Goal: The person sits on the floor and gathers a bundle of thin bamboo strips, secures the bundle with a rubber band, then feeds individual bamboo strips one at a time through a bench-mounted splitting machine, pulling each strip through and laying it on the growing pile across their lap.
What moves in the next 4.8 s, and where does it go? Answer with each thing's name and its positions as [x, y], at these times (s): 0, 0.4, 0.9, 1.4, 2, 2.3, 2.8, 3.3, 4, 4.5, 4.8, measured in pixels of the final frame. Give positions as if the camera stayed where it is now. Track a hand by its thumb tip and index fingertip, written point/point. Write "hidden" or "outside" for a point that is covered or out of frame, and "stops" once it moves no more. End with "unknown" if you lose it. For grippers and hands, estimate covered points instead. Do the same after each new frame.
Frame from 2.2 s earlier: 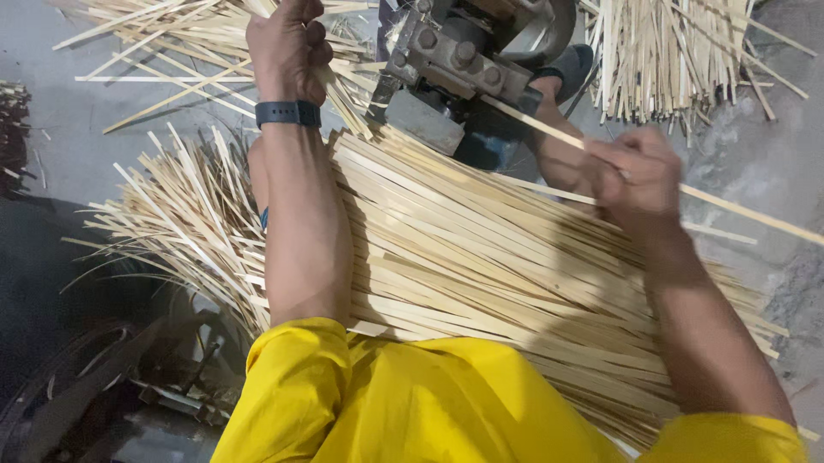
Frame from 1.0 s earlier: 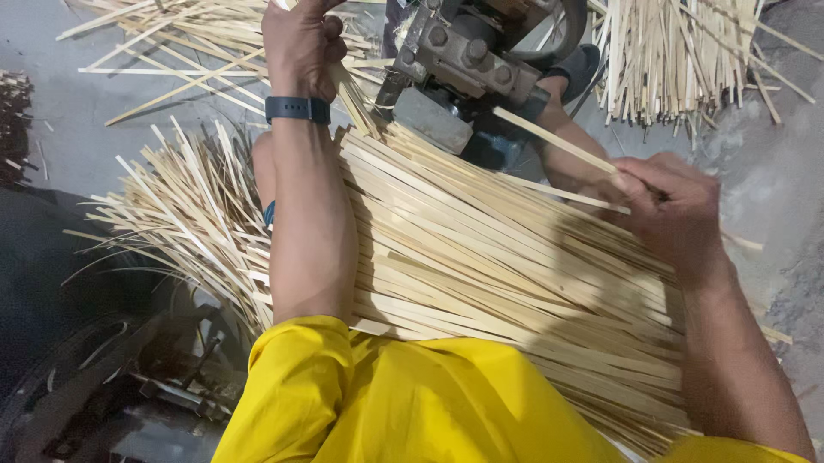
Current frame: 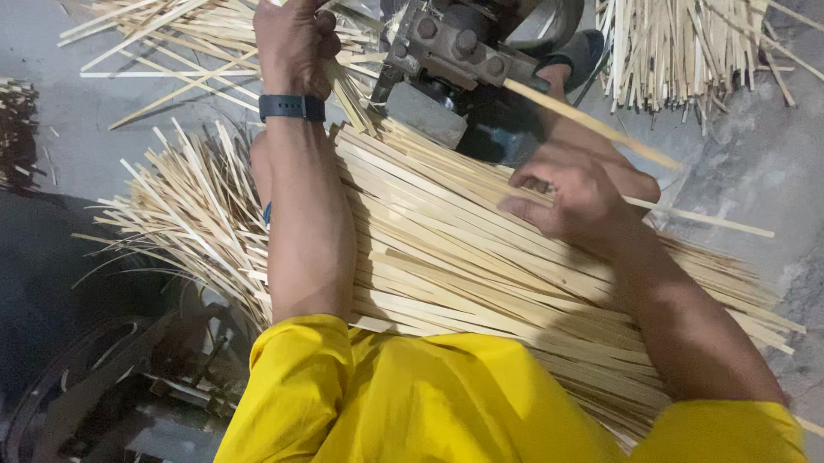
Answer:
thin bamboo strip: hidden [617, 193] [616, 153] hidden hidden hidden hidden hidden hidden hidden hidden
thin bamboo strip: hidden hidden hidden hidden [649, 157] [609, 148] hidden hidden hidden hidden hidden
thin bamboo strip: hidden hidden hidden hidden hidden hidden [614, 188] [610, 150] hidden hidden hidden
thin bamboo strip: hidden hidden hidden hidden hidden hidden hidden hidden hidden [642, 180] [649, 157]
right hand: [506, 197]/[516, 186] [576, 172]/[574, 169] [528, 118]/[529, 97] [526, 189]/[534, 187] [595, 137]/[598, 130] [521, 135]/[532, 114] [568, 177]/[573, 172] [523, 129]/[519, 106] [563, 187]/[560, 177] [611, 166]/[606, 171] [610, 142]/[611, 133]

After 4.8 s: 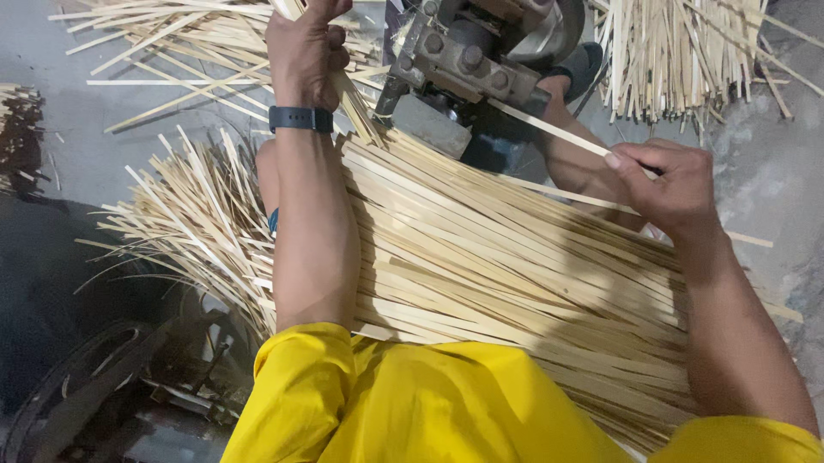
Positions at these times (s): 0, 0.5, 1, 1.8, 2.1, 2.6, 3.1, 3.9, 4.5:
bundle of thin bamboo strips: [317, 51] [315, 54] [318, 55] [261, 40] [255, 38] [290, 44] [310, 42] [293, 25] [292, 36]
thin bamboo strip: [650, 172] [636, 173] [431, 65] [275, 16] hidden hidden hidden hidden hidden
thin bamboo strip: hidden hidden hidden hidden hidden [662, 184] [513, 110] [310, 12] [299, 13]
left hand: outside outside/[342, 19] [336, 14]/[346, 22] outside/[244, 3] outside/[252, 20] outside/[298, 17] outside outside/[301, 6] outside
right hand: [612, 157]/[612, 148] [534, 131]/[537, 113] [546, 207]/[563, 186] [552, 226]/[559, 224] [553, 239]/[562, 232] [578, 138]/[581, 137] [562, 139]/[562, 143] [534, 216]/[538, 207] [561, 213]/[563, 211]

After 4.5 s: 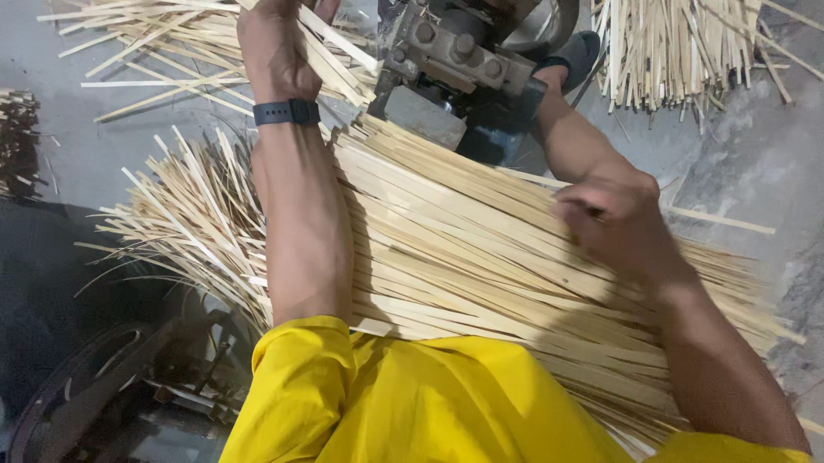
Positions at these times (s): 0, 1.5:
bundle of thin bamboo strips: [283, 32] [312, 37]
thin bamboo strip: [618, 229] [340, 9]
left hand: outside outside/[310, 3]
right hand: [560, 204]/[561, 202] [538, 197]/[542, 196]

